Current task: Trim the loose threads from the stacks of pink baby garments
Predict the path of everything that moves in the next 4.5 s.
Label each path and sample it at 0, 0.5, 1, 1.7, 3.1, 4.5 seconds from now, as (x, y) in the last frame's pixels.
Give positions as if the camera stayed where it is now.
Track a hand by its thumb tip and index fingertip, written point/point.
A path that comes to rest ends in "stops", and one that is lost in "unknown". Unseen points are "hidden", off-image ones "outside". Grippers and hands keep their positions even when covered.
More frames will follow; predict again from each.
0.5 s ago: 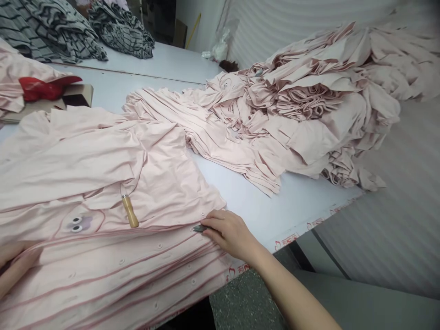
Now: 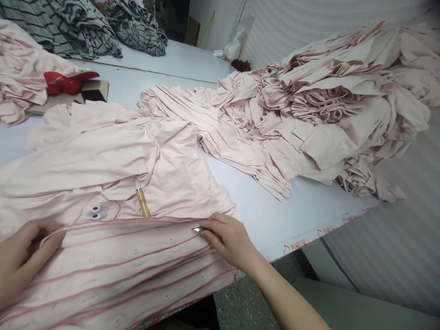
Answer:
metal thread snips: (200, 229) (178, 239) (176, 240) (145, 250) (147, 250) (105, 261)
stack of pink baby garments with face appliqué: (110, 213) (106, 215) (106, 216) (100, 219) (104, 217) (102, 221)
right hand: (201, 229)/(197, 227) (181, 241)/(178, 235) (178, 239)/(175, 240) (148, 254)/(149, 255) (149, 253)/(147, 251) (109, 262)/(109, 264)

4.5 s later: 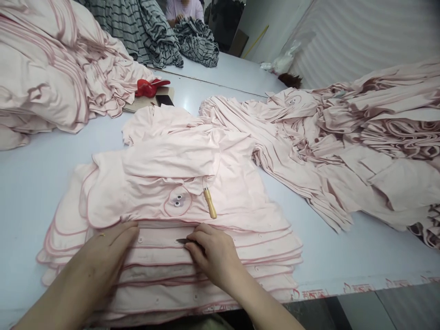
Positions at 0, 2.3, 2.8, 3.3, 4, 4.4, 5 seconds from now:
metal thread snips: (184, 241) (287, 253) (277, 244) (279, 244) (274, 244) (261, 245) (252, 245)
stack of pink baby garments with face appliqué: (180, 207) (204, 201) (198, 200) (201, 201) (206, 201) (207, 203) (195, 205)
right hand: (188, 244)/(187, 245) (291, 255)/(286, 248) (280, 248)/(278, 247) (282, 249)/(278, 243) (276, 247)/(277, 247) (266, 251)/(263, 245) (255, 249)/(253, 247)

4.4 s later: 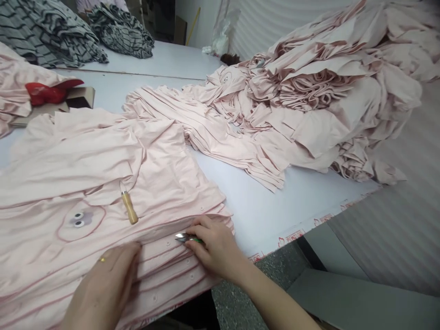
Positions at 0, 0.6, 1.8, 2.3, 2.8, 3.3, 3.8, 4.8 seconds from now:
metal thread snips: (184, 237) (177, 240) (68, 286) (36, 305) (72, 292) (166, 220) (94, 287) hidden
stack of pink baby garments with face appliqué: (100, 216) (96, 221) (94, 231) (89, 234) (85, 237) (83, 243) (63, 258) (36, 280)
left hand: (137, 263)/(145, 251) (88, 277)/(94, 264) outside outside outside/(15, 326) outside/(9, 288) outside/(16, 299) (2, 322)/(9, 327)
right hand: (190, 242)/(187, 237) (180, 243)/(178, 242) (71, 290)/(71, 286) (42, 307)/(40, 303) (70, 305)/(67, 288) (170, 225)/(168, 222) (86, 292)/(93, 284) (54, 304)/(90, 272)

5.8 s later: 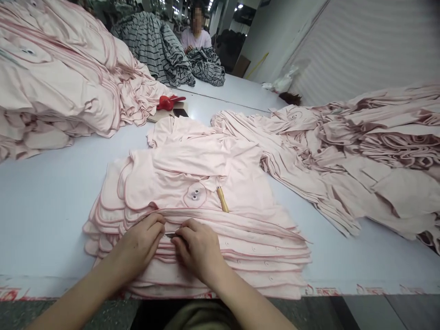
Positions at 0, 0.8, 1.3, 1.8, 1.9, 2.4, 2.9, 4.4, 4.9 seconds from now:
metal thread snips: (172, 236) (205, 241) (242, 245) (237, 244) (234, 244) (273, 247) (277, 250) (288, 250) (291, 253)
stack of pink baby garments with face appliqué: (198, 205) (200, 204) (207, 198) (211, 197) (212, 198) (219, 196) (226, 197) (238, 199) (236, 199)
left hand: (160, 230)/(166, 236) (193, 237)/(196, 240) (227, 239)/(231, 240) (233, 237)/(231, 243) (233, 237)/(231, 243) (251, 237)/(249, 240) (262, 240)/(259, 246) (281, 247)/(282, 244) (263, 249)/(262, 243)
right hand: (176, 238)/(177, 239) (208, 244)/(208, 246) (246, 248)/(245, 246) (238, 249)/(241, 250) (234, 249)/(238, 250) (275, 248)/(274, 244) (276, 254)/(279, 249) (290, 254)/(292, 257) (290, 257)/(293, 250)

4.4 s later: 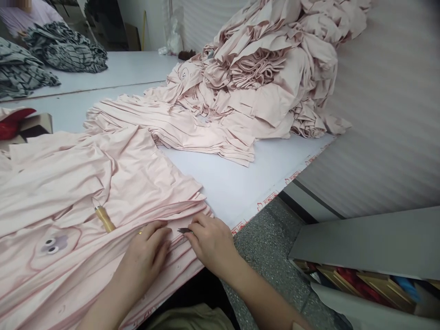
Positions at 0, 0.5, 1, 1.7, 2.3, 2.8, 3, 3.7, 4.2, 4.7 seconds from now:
metal thread snips: (185, 230) (190, 230) (194, 243) (188, 241) (156, 261) (153, 261) (153, 261) (115, 288) (117, 286) (115, 284)
stack of pink baby garments with face appliqué: (79, 234) (81, 234) (76, 239) (74, 244) (65, 257) (63, 259) (63, 259) (60, 265) stops
left hand: (166, 240)/(172, 233) (145, 259)/(149, 250) (135, 235)/(136, 233) (112, 258)/(119, 248) (77, 313)/(84, 296) (75, 321)/(85, 299) (73, 324)/(83, 302) (94, 311)/(97, 304) (91, 308)/(98, 297) (57, 329)/(71, 318)
right hand: (187, 233)/(190, 234) (191, 234)/(191, 226) (195, 244)/(193, 237) (192, 240)/(189, 236) (159, 262)/(157, 257) (156, 261)/(156, 253) (157, 261)/(154, 255) (119, 287)/(120, 286) (121, 286)/(121, 284) (116, 285)/(118, 286)

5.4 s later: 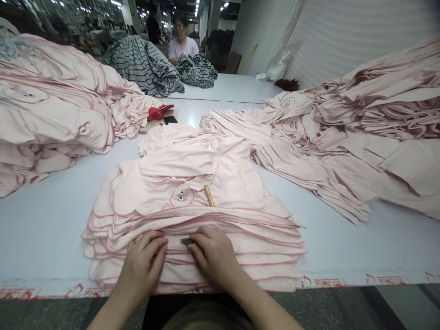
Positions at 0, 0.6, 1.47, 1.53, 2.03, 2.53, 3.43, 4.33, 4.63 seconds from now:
metal thread snips: (188, 241) (184, 244) (157, 240) (160, 238) (228, 240) (240, 235) (276, 241) (271, 240) (258, 240)
stack of pink baby garments with face appliqué: (189, 207) (188, 208) (187, 209) (188, 209) (187, 208) (188, 203) (201, 197) (202, 199) (203, 203)
left hand: (164, 247)/(168, 241) (171, 240)/(175, 243) (137, 246)/(143, 240) (140, 250)/(146, 242) (144, 231)/(148, 230) (152, 215)/(156, 212) (211, 233)/(211, 227) (243, 237)/(242, 238) (238, 230)/(234, 236)
right hand: (193, 243)/(192, 242) (188, 247)/(186, 243) (160, 243)/(161, 245) (164, 242)/(166, 243) (237, 241)/(231, 232) (255, 239)/(249, 235) (277, 243)/(275, 237) (276, 242)/(272, 240) (260, 245)/(259, 239)

